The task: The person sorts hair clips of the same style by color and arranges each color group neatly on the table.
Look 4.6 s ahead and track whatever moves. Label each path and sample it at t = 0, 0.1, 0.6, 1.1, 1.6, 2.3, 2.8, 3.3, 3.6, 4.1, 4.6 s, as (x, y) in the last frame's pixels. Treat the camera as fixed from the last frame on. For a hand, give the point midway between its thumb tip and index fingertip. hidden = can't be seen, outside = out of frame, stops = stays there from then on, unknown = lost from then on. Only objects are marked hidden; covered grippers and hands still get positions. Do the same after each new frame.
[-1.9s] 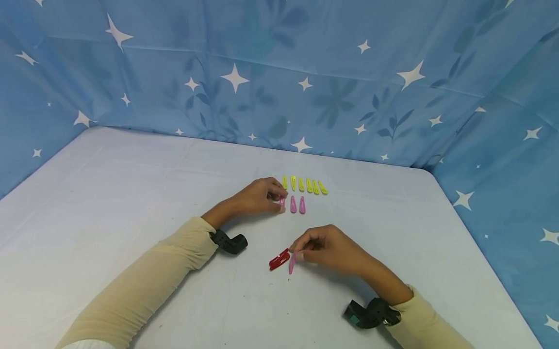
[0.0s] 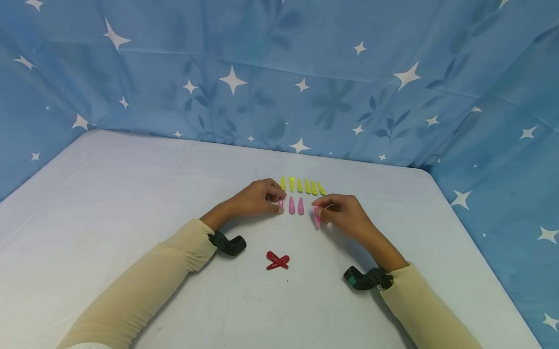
pink hair clip: (316, 217) (316, 214) (315, 208) (312, 207) stops
red hair clip: (277, 259) (277, 259) (277, 259) (277, 259) (277, 259) (277, 259) (277, 259) (277, 259) (278, 259) (277, 244) (275, 225)
red hair clip: (279, 263) (279, 263) (279, 263) (279, 263) (279, 263) (279, 263) (279, 263) (279, 263) (277, 265) (281, 264) (286, 247)
left hand: (288, 204) (288, 204) (289, 204) (288, 204) (288, 204) (293, 198) (291, 219) (284, 256) (279, 259) (278, 249) (279, 233)
right hand: (319, 210) (319, 207) (317, 202) (316, 201) (315, 202) (314, 203) (299, 235) (288, 256) (288, 259) (289, 263) (293, 251)

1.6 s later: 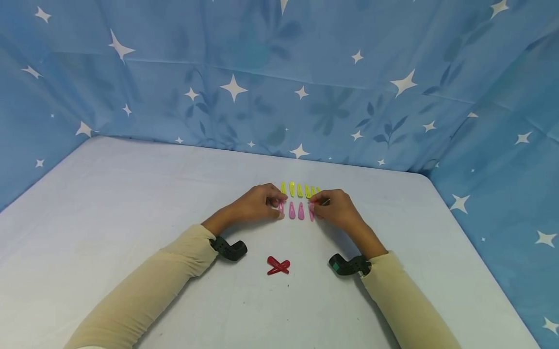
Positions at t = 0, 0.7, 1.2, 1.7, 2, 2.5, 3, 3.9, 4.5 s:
red hair clip: (277, 264) (277, 264) (277, 264) (277, 264) (279, 263) (277, 248) (275, 229) (274, 227) (277, 232)
red hair clip: (280, 268) (280, 268) (280, 268) (280, 268) (278, 269) (281, 268) (286, 251) (300, 241) (297, 233)
left hand: (289, 208) (293, 202) (292, 223) (285, 260) (279, 263) (279, 253) (280, 237) (284, 224) (286, 226)
right hand: (315, 206) (314, 207) (299, 238) (289, 260) (288, 262) (289, 267) (293, 255) (300, 237) (300, 228)

